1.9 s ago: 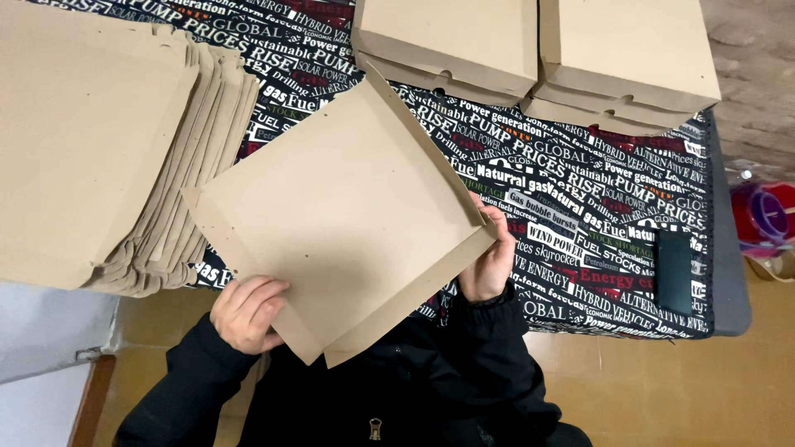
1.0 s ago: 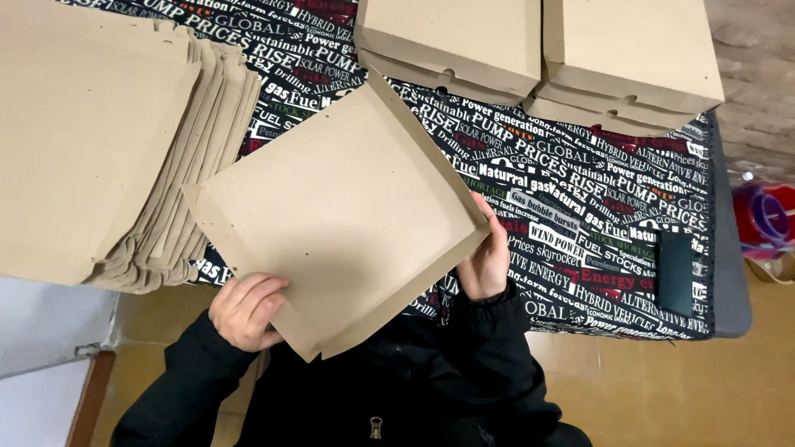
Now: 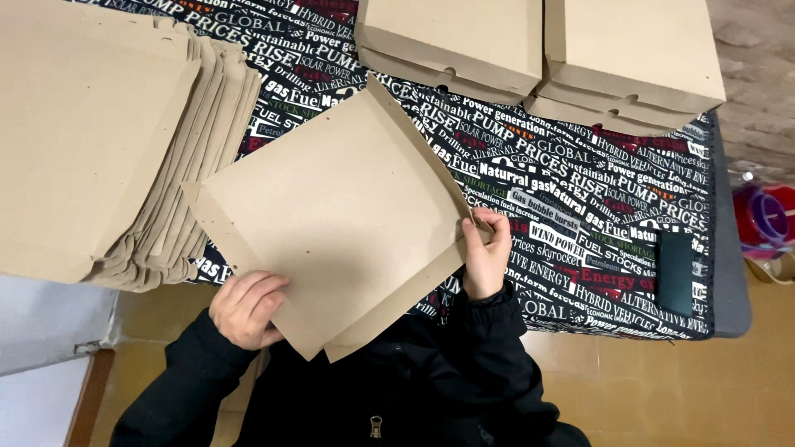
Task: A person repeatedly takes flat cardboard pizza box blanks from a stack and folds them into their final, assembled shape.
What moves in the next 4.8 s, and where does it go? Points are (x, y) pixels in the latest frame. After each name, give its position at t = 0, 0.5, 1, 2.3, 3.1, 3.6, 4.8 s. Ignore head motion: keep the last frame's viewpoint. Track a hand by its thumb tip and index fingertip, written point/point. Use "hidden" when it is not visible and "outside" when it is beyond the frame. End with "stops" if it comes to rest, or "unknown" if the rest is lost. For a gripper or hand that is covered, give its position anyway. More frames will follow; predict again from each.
brown cardboard pizza box base: (333, 217) (336, 223) (342, 219) (334, 210) (402, 168) (467, 195) (497, 217)
brown cardboard pizza box lid: (75, 137) (75, 137) (75, 137) (75, 137) (75, 137) (75, 137) (177, 175)
left hand: (306, 325)/(281, 299) (308, 332)/(292, 315) (314, 336)/(298, 310) (316, 332)/(294, 309) (415, 283)/(421, 265) (173, 245)/(152, 226) (237, 308)/(235, 305)
right hand: (463, 220)/(474, 218) (477, 210)/(480, 211) (489, 208)/(475, 189) (476, 197)/(473, 190) (431, 296)/(435, 267) (530, 296)/(527, 285) (277, 257)/(280, 244)

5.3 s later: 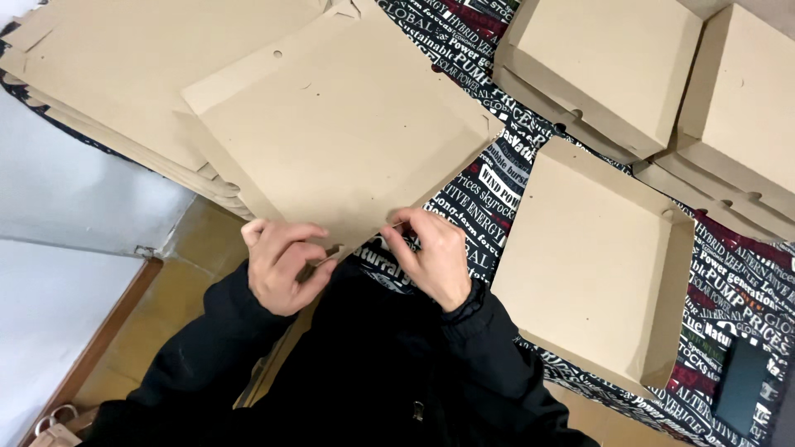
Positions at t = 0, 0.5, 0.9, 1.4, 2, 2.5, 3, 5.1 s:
brown cardboard pizza box base: (594, 263) (594, 263) (594, 263) (594, 263) (594, 263) (594, 263) (594, 263) (566, 224)
brown cardboard pizza box lid: (338, 127) (349, 126) (356, 107) (486, 179) (503, 272) (510, 282) (515, 288) outside
left hand: (338, 263)/(321, 259) (354, 269)/(329, 255) (302, 248)/(292, 244) (245, 285)/(253, 269) (283, 302)/(294, 299) (279, 306)/(288, 297) (273, 307)/(277, 304) (440, 261)/(446, 256)
right hand: (379, 226)/(389, 222) (378, 235)/(390, 225) (427, 253)/(433, 223) (647, 266)/(653, 231) (624, 274)/(633, 256) (644, 264)/(633, 242) (648, 260)/(617, 233) outside

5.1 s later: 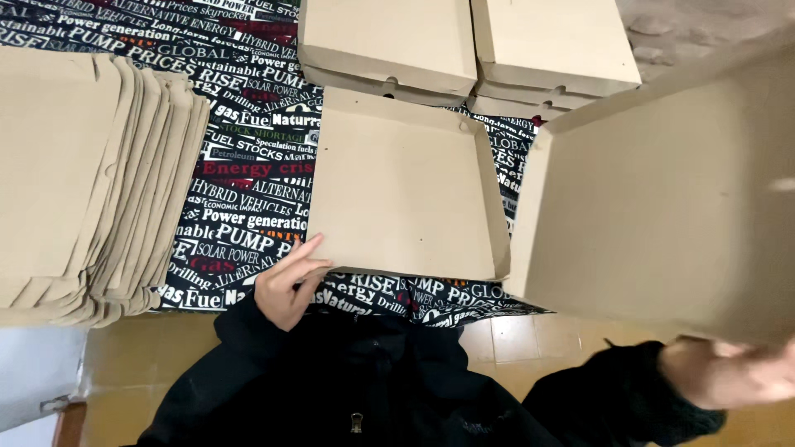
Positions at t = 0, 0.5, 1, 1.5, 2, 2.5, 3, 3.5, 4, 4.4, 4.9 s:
brown cardboard pizza box base: (407, 186) (375, 185) hidden hidden hidden hidden hidden hidden hidden hidden hidden
brown cardboard pizza box lid: (671, 199) (453, 155) (429, 195) (429, 200) (428, 202) (422, 204) (410, 212) (415, 210) (415, 176) (362, 181) (370, 254)
left hand: (325, 269)/(328, 262) (346, 265)/(345, 268) (335, 273)/(322, 239) (359, 291)/(343, 226) (354, 149)/(345, 130) (381, 109)/(359, 122) (379, 124)/(363, 129) (382, 115)/(366, 107) (362, 75)/(365, 75) (302, 67)/(319, 65) (315, 139)/(326, 141)
right hand: (776, 303)/(793, 313) (413, 250)/(424, 230) (331, 276)/(321, 254) (493, 268)/(523, 245) (498, 261)/(514, 246) (498, 262)/(512, 242) (497, 263)/(510, 241) (496, 259)/(508, 240) (509, 245)/(518, 221) (468, 246)/(455, 230) (482, 159)/(472, 165)

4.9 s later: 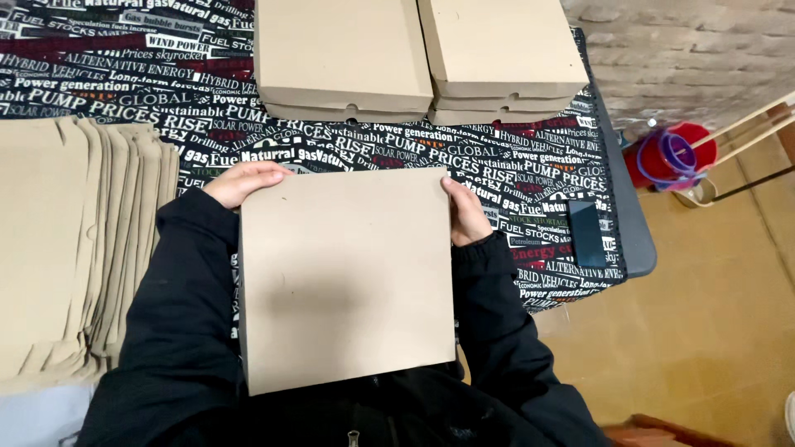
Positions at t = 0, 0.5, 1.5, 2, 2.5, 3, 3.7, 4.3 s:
brown cardboard pizza box lid: (348, 276) (351, 282) (333, 150) (344, 136) (340, 67) (339, 26) (340, 24) (340, 15)
left hand: (282, 175)/(293, 173) (282, 180)/(291, 178) (233, 185)/(223, 134) (236, 187)/(223, 140) (296, 151)/(249, 111) (306, 94)/(260, 55) (296, 84)/(266, 63) outside
right hand: (441, 177)/(434, 182) (440, 173)/(428, 175) (473, 176)/(460, 163) (455, 170)/(465, 140) (458, 112)/(443, 105) (418, 178)/(423, 158) (385, 178)/(386, 162) (384, 176)/(388, 154)

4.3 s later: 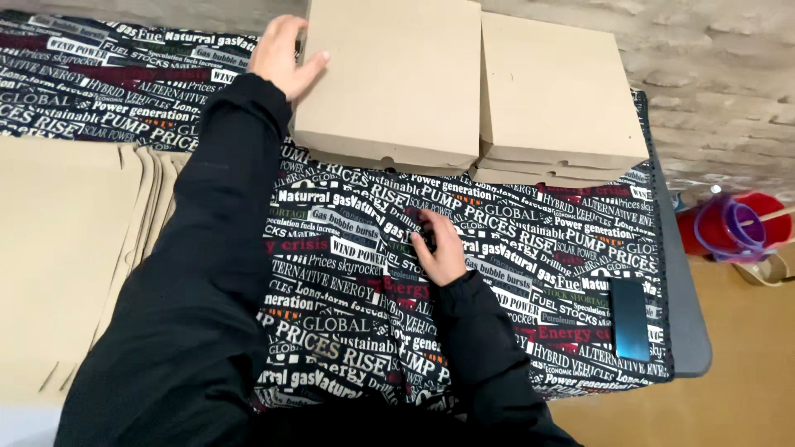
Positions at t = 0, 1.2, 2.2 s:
brown cardboard pizza box lid: (391, 77) (404, 53) (400, 83)
right hand: (414, 234)/(421, 212) (460, 151)/(465, 136) (441, 171)/(468, 141)

